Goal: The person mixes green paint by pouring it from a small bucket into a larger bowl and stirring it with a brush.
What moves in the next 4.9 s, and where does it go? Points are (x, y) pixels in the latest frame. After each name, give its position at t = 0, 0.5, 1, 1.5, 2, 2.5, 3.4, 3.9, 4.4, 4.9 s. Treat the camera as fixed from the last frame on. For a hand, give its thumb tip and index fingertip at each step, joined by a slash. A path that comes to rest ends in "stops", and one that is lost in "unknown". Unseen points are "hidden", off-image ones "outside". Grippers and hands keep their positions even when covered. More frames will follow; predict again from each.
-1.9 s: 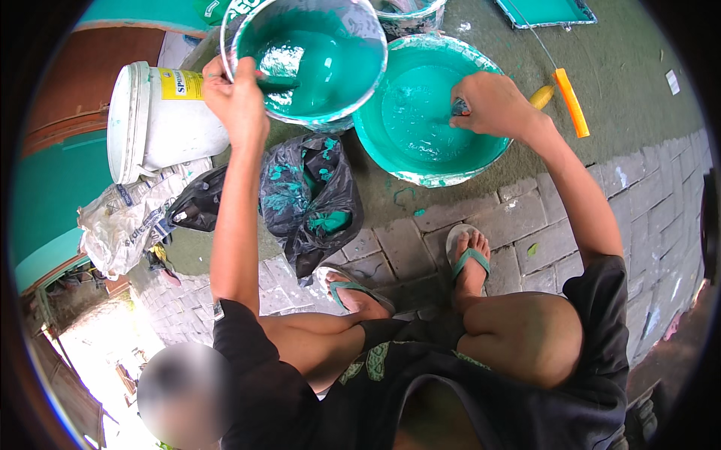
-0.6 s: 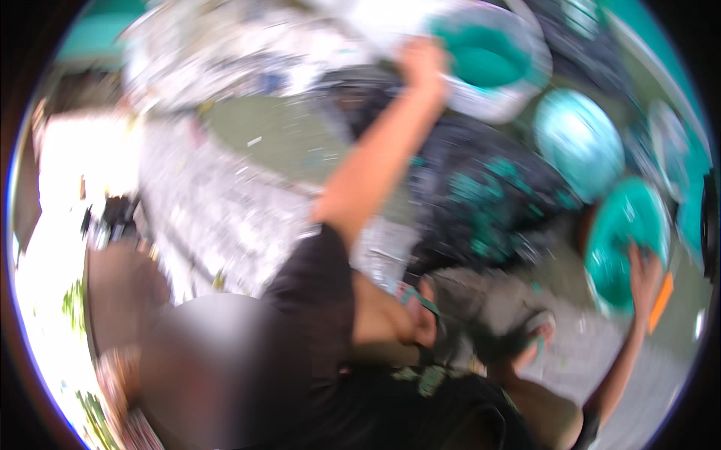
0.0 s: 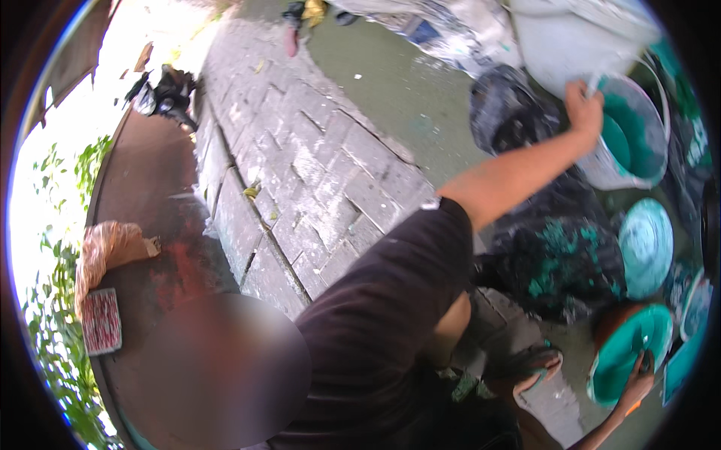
small white paint bucket: (620, 133) (604, 133) stops
paint-covered putty knife: (644, 360) (630, 356) (654, 350) (644, 339) (618, 368) (611, 358) (630, 349) (614, 350) (647, 332) (626, 356)
left hand: (594, 94)/(586, 88) (563, 101)/(536, 98) (588, 310)/(589, 296) (599, 329)/(595, 320) (633, 326)/(627, 318) (622, 327)/(616, 321) (612, 331)/(606, 326) (611, 332)/(605, 326) unknown
right hand: (645, 352)/(651, 350) (638, 351)/(631, 354) (652, 360)/(658, 353) (638, 352)/(646, 347) (616, 377)/(623, 370) (608, 364)/(616, 360) (627, 355)/(633, 355) (611, 358)/(618, 356) (646, 338)/(652, 338) (629, 358)/(631, 359)

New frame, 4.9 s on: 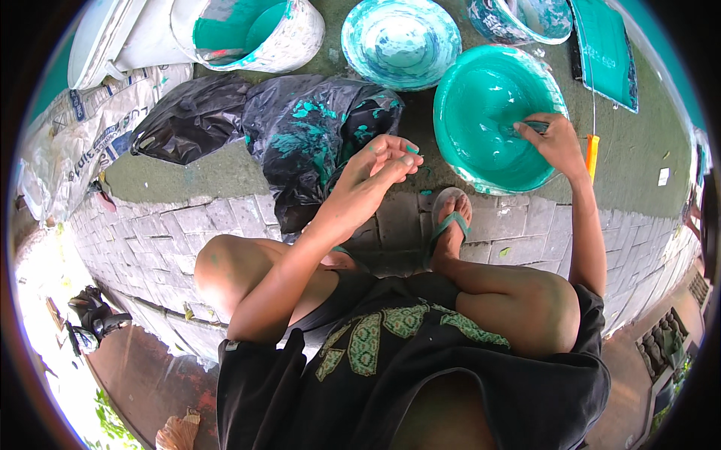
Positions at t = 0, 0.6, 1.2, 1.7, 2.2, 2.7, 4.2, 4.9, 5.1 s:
paint-covered putty knife: (515, 128) (540, 130) (604, 145) (608, 143) (537, 106) (498, 132) (504, 131) (530, 99) (512, 97)
right hand: (518, 127)/(528, 124) (578, 141)/(573, 140) (640, 200)/(635, 186) (646, 202)/(642, 186) (552, 122)/(557, 108) (504, 143)/(509, 133) (510, 135)/(522, 135) (537, 98)/(549, 100) (513, 96)/(526, 91)

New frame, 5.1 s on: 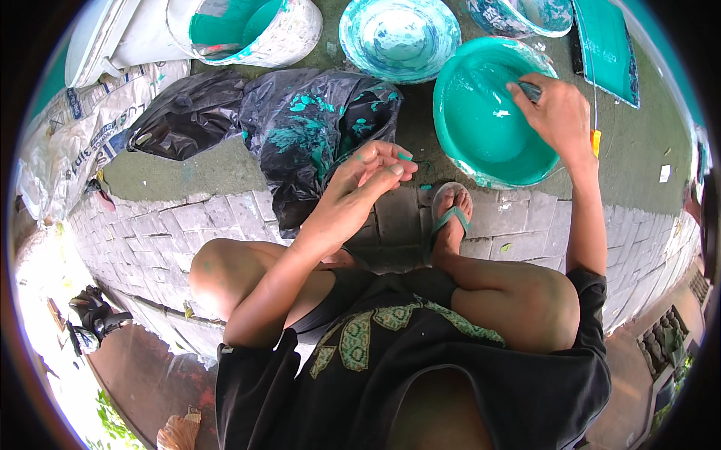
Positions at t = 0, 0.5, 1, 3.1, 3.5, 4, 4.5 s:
paint-covered putty knife: (513, 89) (546, 79) (493, 57) (504, 93) (537, 127) (519, 139) (523, 102)
right hand: (513, 88)/(527, 83) (554, 57)/(576, 70) (481, 29)/(505, 31) (515, 105)/(516, 91) (541, 132)/(548, 127) (531, 136)/(532, 134) (528, 110)/(536, 101)

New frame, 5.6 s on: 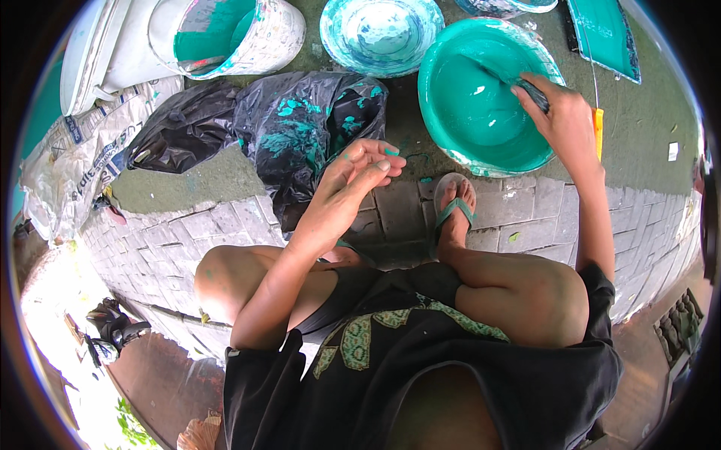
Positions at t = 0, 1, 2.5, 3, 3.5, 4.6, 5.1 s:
paint-covered putty knife: (510, 82) (514, 89) (501, 112) (508, 100) (519, 96) (527, 85) (502, 132)
right hand: (520, 93)/(528, 82) (515, 91)/(525, 86) (516, 110)/(516, 104) (510, 102)/(517, 95) (534, 92)/(533, 86) (532, 87)/(537, 80) (513, 138)/(512, 123)

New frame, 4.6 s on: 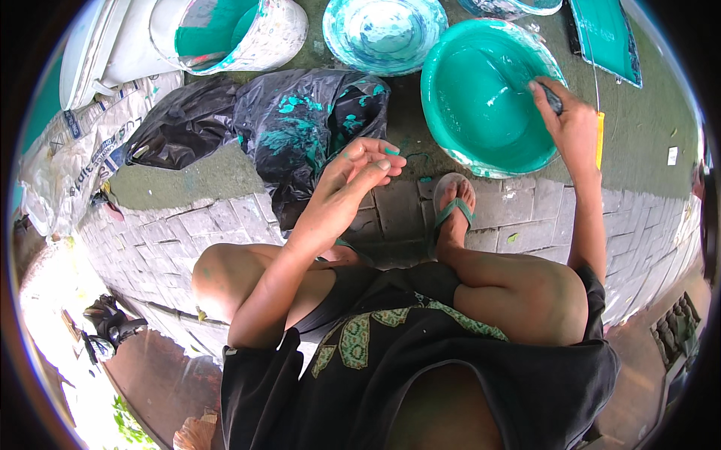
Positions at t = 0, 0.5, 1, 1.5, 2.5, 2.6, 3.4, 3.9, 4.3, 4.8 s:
paint-covered putty knife: (527, 85) (503, 132) (533, 119) (524, 67) (546, 77) (547, 86) (526, 147) (544, 114) (536, 131) (552, 122)
right hand: (532, 88)/(538, 81) (513, 139)/(512, 124) (557, 129)/(550, 110) (571, 84)/(547, 67) (600, 98)/(586, 84) (601, 103)/(586, 87) (551, 166)/(546, 148) (555, 141)/(558, 118) (556, 127)/(568, 129) (560, 120)/(560, 128)

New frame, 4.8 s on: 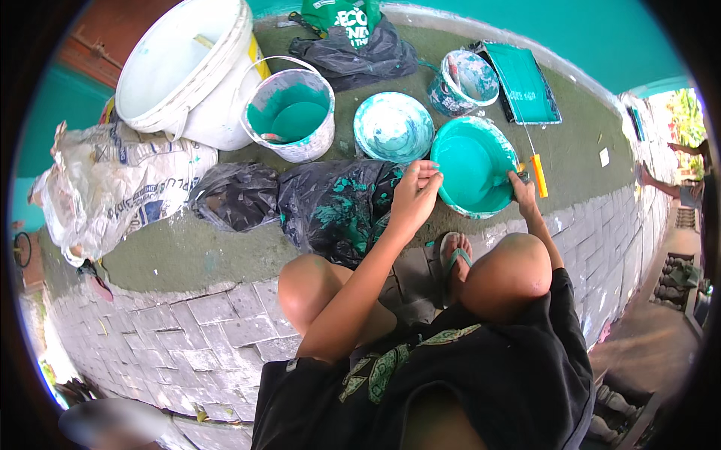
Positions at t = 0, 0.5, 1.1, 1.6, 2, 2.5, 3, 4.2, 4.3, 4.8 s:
large green paint bowl: (474, 165) (472, 166) (569, 148) (601, 134) (587, 128) (581, 123) stops
paint-covered putty knife: (505, 177) (493, 175) (577, 156) (600, 152) (589, 148) (587, 141) (588, 140) (591, 134) stops
left hand: (443, 176)/(436, 168) (405, 160)/(412, 168) (531, 136)/(518, 136) (559, 114)/(558, 120) (548, 112)/(545, 118) (540, 108)/(541, 116) (539, 110)/(540, 119) (544, 111)/(540, 121) stops
right hand: (510, 172)/(511, 179) (490, 169)/(497, 171) (580, 149)/(585, 154) (607, 144)/(607, 147) (598, 140)/(598, 142) (595, 131)/(597, 135) (596, 129)/(598, 133) (599, 124)/(600, 128) stops

